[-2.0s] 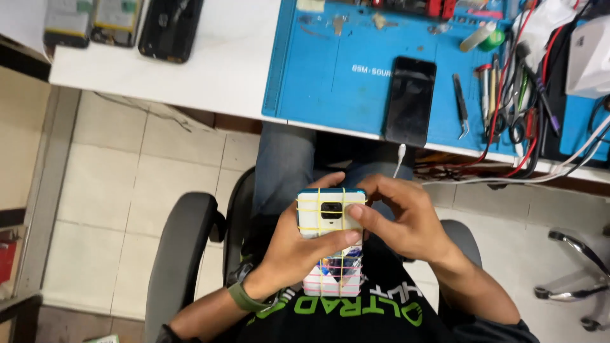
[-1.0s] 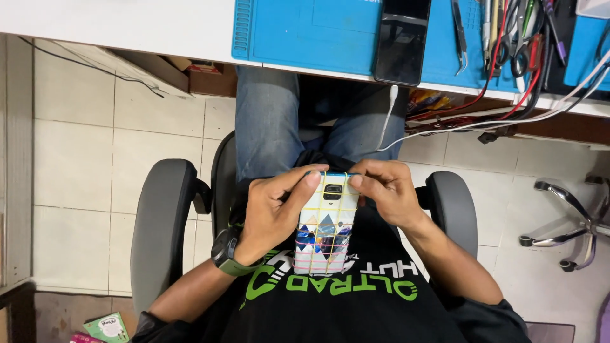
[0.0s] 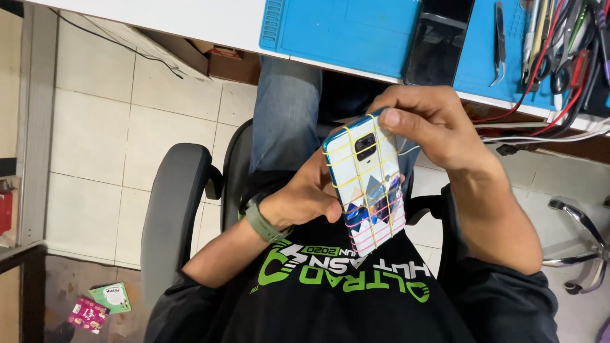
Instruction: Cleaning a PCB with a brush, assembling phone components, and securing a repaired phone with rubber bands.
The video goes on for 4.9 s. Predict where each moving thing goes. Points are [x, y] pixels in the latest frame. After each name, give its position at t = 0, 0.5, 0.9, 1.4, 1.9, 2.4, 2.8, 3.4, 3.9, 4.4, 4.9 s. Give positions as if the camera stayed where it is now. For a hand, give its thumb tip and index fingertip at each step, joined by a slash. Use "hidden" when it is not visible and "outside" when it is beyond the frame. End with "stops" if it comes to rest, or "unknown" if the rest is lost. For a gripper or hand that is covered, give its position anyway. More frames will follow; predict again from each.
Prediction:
white patterned phone with rubber bands: [367, 186] [316, 133] [313, 136] [296, 112] [262, 94] [279, 110] [266, 123] [252, 135] [256, 193] [258, 205] [256, 188]
left hand: [343, 223]/[377, 135] [335, 185]/[298, 103] [338, 175]/[292, 108] [258, 148]/[262, 74] [234, 93]/[231, 28] [318, 154]/[253, 45] [295, 210]/[235, 67] [259, 131]/[240, 72] [292, 194]/[267, 181] [310, 198]/[295, 195] [325, 175]/[311, 154]
right hand: [388, 119]/[368, 124] [334, 173]/[337, 152] [319, 175]/[321, 157] [350, 154]/[366, 122] [330, 166]/[333, 153] [380, 167]/[381, 131] [353, 165]/[369, 143] [382, 192]/[416, 106] [368, 156]/[357, 138] [329, 191]/[327, 163] [312, 194]/[317, 125]

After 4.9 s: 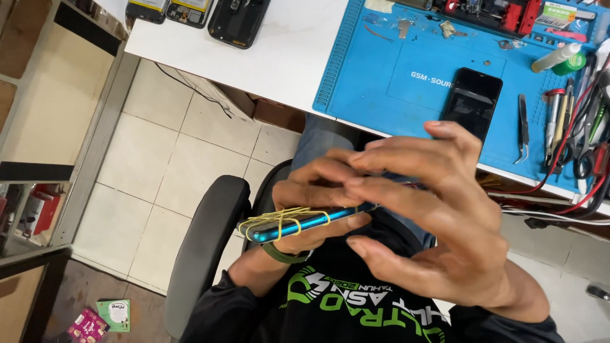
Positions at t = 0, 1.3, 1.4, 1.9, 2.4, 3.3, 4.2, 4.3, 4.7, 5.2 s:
white patterned phone with rubber bands: [310, 221] [331, 235] [328, 252] [342, 227] [349, 220] [176, 13] outside outside outside outside
left hand: [363, 219]/[357, 200] [338, 235]/[383, 200] [344, 247]/[371, 218] [351, 242]/[374, 231] [346, 236]/[362, 232] [170, 46]/[173, 45] outside outside [175, 36]/outside [173, 23]/outside
right hand: [356, 232]/[367, 179] [385, 231]/[375, 167] [402, 255]/[372, 224] [414, 250]/[395, 223] [411, 230]/[403, 210] [285, 52]/outside [358, 97]/[348, 85] [355, 96]/[345, 88] [360, 100]/[348, 96] [380, 116]/[370, 113]

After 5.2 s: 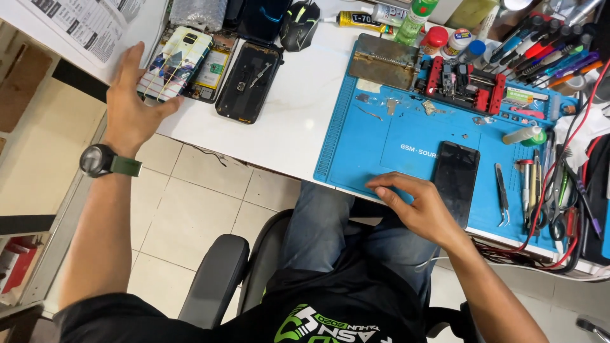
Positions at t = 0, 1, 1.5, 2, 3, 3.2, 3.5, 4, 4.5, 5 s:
black phone without back cover: [454, 183] [454, 183] [454, 183] [454, 183] [455, 186] [455, 185] [453, 183] [444, 220] [451, 270] [450, 282]
right hand: [378, 190]/[367, 185] [436, 207]/[423, 212] [358, 188]/[378, 158] [313, 232]/[306, 211] [467, 210]/[499, 192] [467, 210]/[498, 192] [470, 210]/[501, 196] [451, 269]/[463, 236] [493, 276]/[488, 236] [482, 273]/[480, 272]

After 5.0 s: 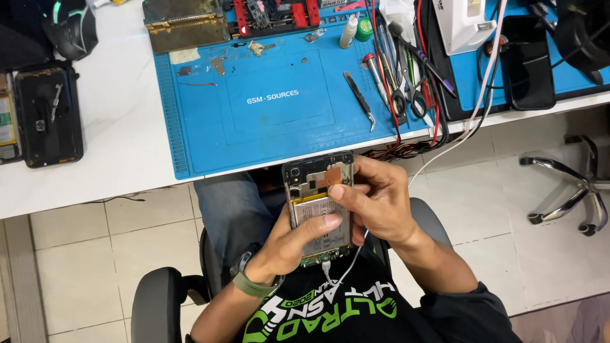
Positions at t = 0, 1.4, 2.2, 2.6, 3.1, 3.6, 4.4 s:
black phone without back cover: [321, 208] [332, 178] [330, 181] [331, 183] [331, 185] [328, 186] [330, 195]
left hand: [342, 221]/[358, 200] [348, 230]/[315, 148] [346, 234]/[312, 155] [348, 236]/[311, 157] [349, 237]/[309, 159] [347, 236]/[308, 160] [349, 246]/[309, 164]
right hand: [328, 188]/[330, 187] [346, 205]/[336, 122] [343, 205]/[332, 128] [345, 207]/[332, 131] [343, 212]/[330, 137] [342, 212]/[329, 139] [346, 224]/[330, 146]

